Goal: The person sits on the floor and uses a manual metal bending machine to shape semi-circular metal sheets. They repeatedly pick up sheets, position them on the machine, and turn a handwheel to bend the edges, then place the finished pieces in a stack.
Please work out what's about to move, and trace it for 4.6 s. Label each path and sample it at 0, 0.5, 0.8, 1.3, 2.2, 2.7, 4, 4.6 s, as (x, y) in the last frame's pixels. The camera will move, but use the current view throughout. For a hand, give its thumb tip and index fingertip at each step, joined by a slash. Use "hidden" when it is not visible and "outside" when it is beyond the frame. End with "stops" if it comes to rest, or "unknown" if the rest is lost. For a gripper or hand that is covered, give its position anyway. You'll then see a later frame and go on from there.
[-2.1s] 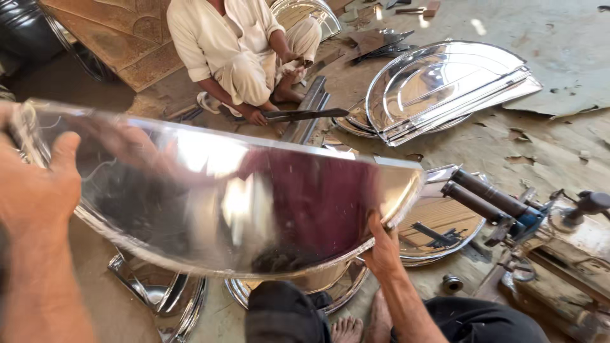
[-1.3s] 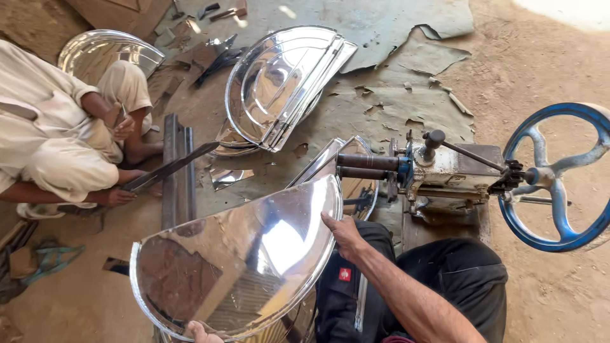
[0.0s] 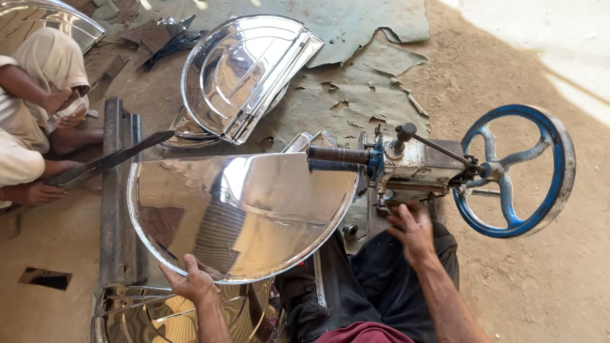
semi-circular polished steel sheet: (240, 214) (239, 212) (230, 210) (220, 210) (230, 215) (254, 232) (236, 217) (237, 221)
flat dark metal wrench: hidden hidden hidden hidden (354, 249) (387, 248) (368, 233) (352, 226)
left hand: (189, 255)/(159, 260) (187, 251)/(154, 253) (181, 250)/(146, 253) (181, 250)/(147, 245) (176, 256)/(140, 256) (186, 263)/(167, 255) (170, 264)/(151, 262) (177, 268)/(159, 263)
right hand: (404, 205)/(404, 199) (374, 215)/(375, 201) (421, 246)/(428, 232) (420, 305)/(422, 304) (383, 258)/(383, 277) (388, 261)/(384, 253) (375, 247)/(372, 249) (369, 229)/(365, 232)

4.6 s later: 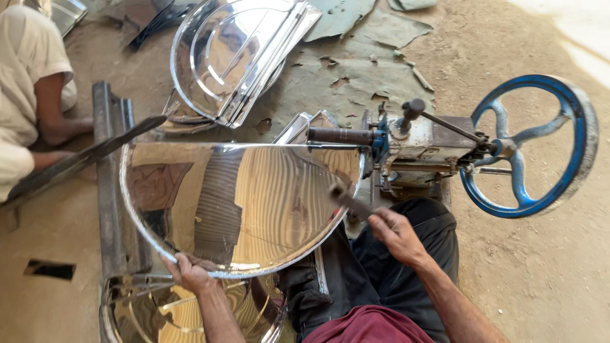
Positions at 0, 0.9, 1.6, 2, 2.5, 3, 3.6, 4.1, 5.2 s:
semi-circular polished steel sheet: (238, 205) (238, 199) (230, 194) (234, 195) (234, 196) (229, 195) (227, 194) (225, 194) (235, 187)
flat dark metal wrench: (356, 207) (368, 205) (366, 199) (389, 214) (387, 230) (366, 228) (397, 213) (380, 208) hidden
left hand: (179, 255)/(161, 250) (179, 248)/(161, 243) (176, 242)/(156, 236) (181, 245)/(161, 242) (178, 244)/(157, 241) (176, 242)/(153, 239) (172, 242)/(150, 238) (174, 242)/(148, 238) (177, 230)/(152, 223)
right hand: (375, 210)/(370, 213) (380, 217)/(375, 224) (378, 213)/(373, 212) (406, 223)/(400, 226) (394, 247)/(391, 246) (382, 239)/(377, 246) (401, 232)/(393, 236) (387, 218)/(379, 224) (485, 165)/(500, 146)

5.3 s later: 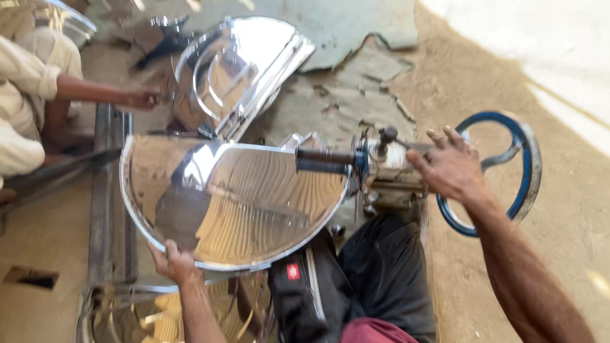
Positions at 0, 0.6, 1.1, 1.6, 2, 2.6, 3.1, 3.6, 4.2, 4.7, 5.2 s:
dark screw lever with knob: (415, 149) (415, 150) (390, 152) (415, 146) (379, 128) (411, 131) (414, 140) (407, 142) (408, 160) stops
left hand: (171, 241)/(147, 231) (167, 236)/(146, 231) (174, 244)/(152, 239) (173, 242)/(153, 237) (173, 242)/(151, 236) (173, 242)/(151, 238) (179, 252)/(158, 248) (179, 254)/(156, 252) (167, 250)/(167, 247) (146, 240)/(165, 242) (153, 247)/(172, 244)
right hand: (417, 157)/(422, 153) (427, 145)/(428, 153) (376, 148)/(379, 167) (435, 151)/(432, 153) (350, 117)/(349, 128) (407, 129)/(423, 133) (411, 146)/(422, 140) (414, 142)/(411, 151) (454, 143)/(480, 127) (507, 131)/(506, 140) (510, 169)/(516, 173)

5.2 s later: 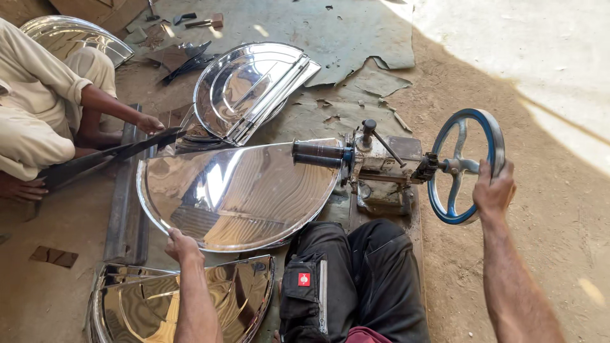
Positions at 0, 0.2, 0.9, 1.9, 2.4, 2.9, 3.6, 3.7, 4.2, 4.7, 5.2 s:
semi-circular polished steel sheet: (238, 195) (240, 192) (248, 191) (253, 188) (256, 189) (252, 190) (253, 193) (253, 193) (255, 188) stops
left hand: (166, 225)/(181, 226) (171, 225)/(186, 227) (189, 237)/(205, 238) (216, 239)/(229, 244) (181, 230)/(198, 233) (183, 234)/(200, 237) (185, 238)/(200, 244) (184, 239)/(200, 243) (189, 237)/(204, 244) (182, 234)/(197, 239) (174, 231)/(195, 233)
right hand: (483, 162)/(490, 167) (479, 175)/(492, 179) (478, 184)/(483, 191) (478, 177)/(491, 180) (379, 136)/(373, 129) (380, 140)/(373, 135) (455, 115)/(485, 108) (471, 123)/(497, 120) (485, 155)/(502, 151) (484, 131)/(513, 124) (490, 149)/(500, 151)

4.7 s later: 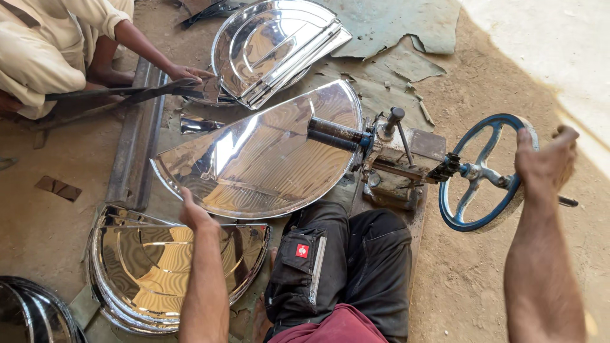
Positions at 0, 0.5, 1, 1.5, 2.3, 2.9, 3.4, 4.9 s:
semi-circular polished steel sheet: (265, 155) (267, 156) (275, 151) (282, 150) (285, 145) (290, 144) (294, 140) (300, 136)
left hand: (184, 190)/(198, 197) (176, 186)/(196, 191) (189, 192)/(209, 198) (214, 205)/(229, 206) (211, 165)/(205, 174) (222, 171)/(216, 177) (233, 177)/(229, 187) (250, 181)/(257, 186)
right hand: (520, 139)/(555, 138) (521, 160)/(531, 165) (519, 154)/(543, 159) (486, 211)/(495, 214) (524, 142)/(529, 152) (510, 159)/(538, 164) (502, 201)/(508, 203) (517, 150)/(529, 155)

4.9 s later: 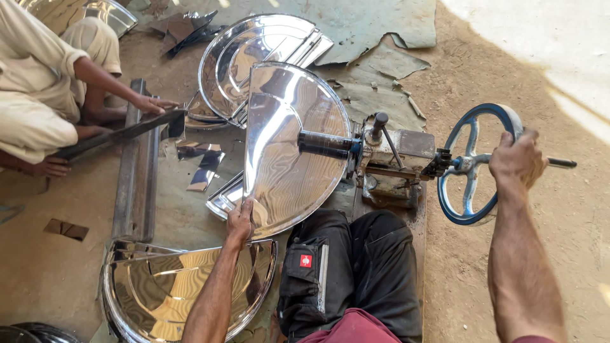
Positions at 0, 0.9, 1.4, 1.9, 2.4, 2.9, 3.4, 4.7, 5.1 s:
semi-circular polished steel sheet: (291, 148) (293, 142) (290, 133) (285, 131) (290, 131) (287, 129) (278, 126) (265, 115) (262, 112)
left hand: (248, 199)/(255, 202) (268, 193)/(271, 205) (283, 185)/(289, 198) (285, 183)/(291, 193) (261, 135)/(266, 146) (265, 132)/(267, 142) (262, 136)/(261, 142) (261, 133)/(267, 139) (263, 131)/(270, 137)
right hand: (505, 133)/(518, 136) (507, 160)/(508, 171) (505, 136)/(532, 140) (504, 175)/(508, 180) (505, 127)/(519, 135) (510, 154)/(516, 165) (504, 146)/(529, 150) (496, 178)/(522, 187) (505, 185)/(506, 195)

